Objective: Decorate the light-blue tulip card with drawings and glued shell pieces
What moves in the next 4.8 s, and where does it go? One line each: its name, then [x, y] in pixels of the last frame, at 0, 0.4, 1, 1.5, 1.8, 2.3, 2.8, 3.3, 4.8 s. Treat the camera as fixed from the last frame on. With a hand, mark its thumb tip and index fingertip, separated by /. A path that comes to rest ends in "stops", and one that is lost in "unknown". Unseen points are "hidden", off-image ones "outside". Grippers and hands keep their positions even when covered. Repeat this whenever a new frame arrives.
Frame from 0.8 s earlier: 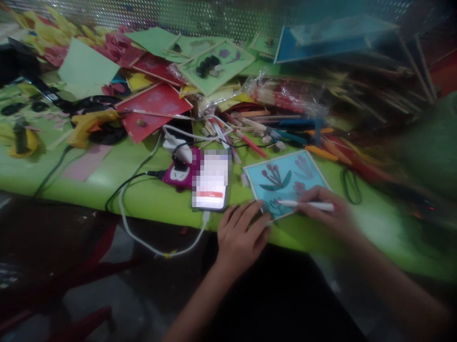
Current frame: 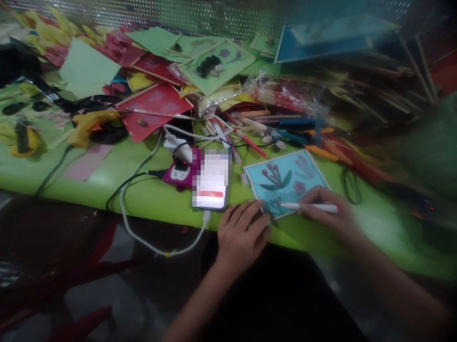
right hand: [297, 204]/[303, 209] [296, 206]/[303, 210] [298, 206]/[303, 211] [294, 209]/[301, 211] [295, 210]/[300, 212] [292, 208]/[294, 206] [292, 207]/[294, 205] [293, 208]/[298, 209] [296, 205]/[301, 209]

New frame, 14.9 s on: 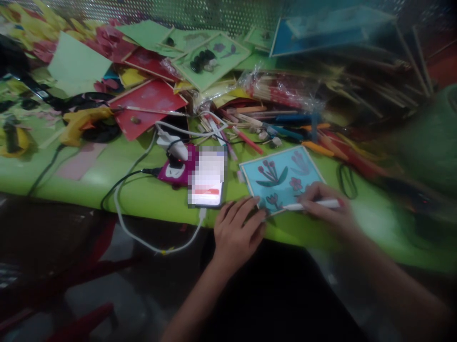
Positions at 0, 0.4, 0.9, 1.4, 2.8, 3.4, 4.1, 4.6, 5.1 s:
light-blue tulip card: [282, 179] [282, 179] [282, 179] [282, 179] [282, 179] [282, 179] [282, 179] [282, 179] [290, 184]
white marker pen: [310, 205] [309, 204] [308, 203] [310, 199] [300, 206] [301, 207] [306, 206] [339, 192] [353, 188]
left hand: [262, 220]/[267, 214] [262, 220]/[267, 214] [262, 220]/[267, 214] [262, 220]/[267, 213] [262, 220]/[264, 217] [262, 220]/[264, 217] [261, 220]/[264, 217] [260, 220]/[264, 216] [259, 197]/[263, 187]
right hand: [299, 201]/[307, 208] [297, 199]/[305, 206] [296, 198]/[305, 205] [300, 194]/[307, 201] [290, 206]/[296, 210] [290, 206]/[297, 211] [294, 203]/[302, 208] [336, 186]/[336, 187] [337, 192]/[334, 181]

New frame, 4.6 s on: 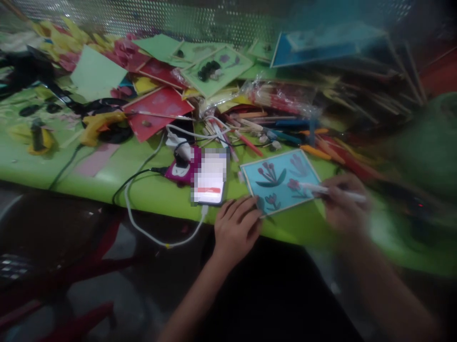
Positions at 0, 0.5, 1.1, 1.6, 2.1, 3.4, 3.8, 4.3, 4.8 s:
light-blue tulip card: [281, 181] [287, 184] [289, 190] [298, 181] [303, 184] [303, 191] [303, 189] [302, 190] [290, 190]
white marker pen: [332, 192] [347, 189] [337, 215] [341, 213] [363, 215] [378, 215] [376, 215] [373, 214] [355, 208]
left hand: [258, 218]/[262, 215] [258, 196]/[261, 187] [259, 167]/[263, 167] [271, 150]/[264, 147] unknown
right hand: [329, 186]/[330, 188] [331, 193]/[330, 182] [327, 220]/[321, 205] [331, 217]/[327, 202] [344, 220]/[347, 204] [354, 220]/[364, 205] [354, 220]/[361, 206] [352, 219]/[358, 205] [337, 215]/[340, 200]

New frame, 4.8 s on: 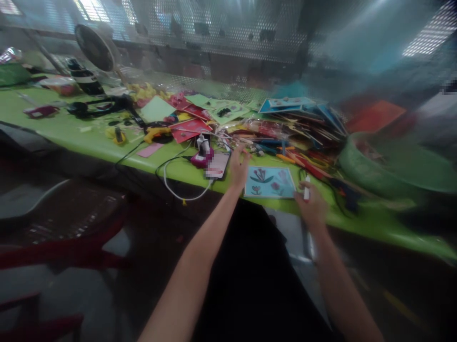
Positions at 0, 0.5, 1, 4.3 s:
white marker pen: [307, 188] [312, 190] [312, 186] [314, 146]
right hand: [296, 192]/[299, 185] [299, 192]/[303, 184] [305, 190]/[306, 184] [316, 150]/[313, 150]

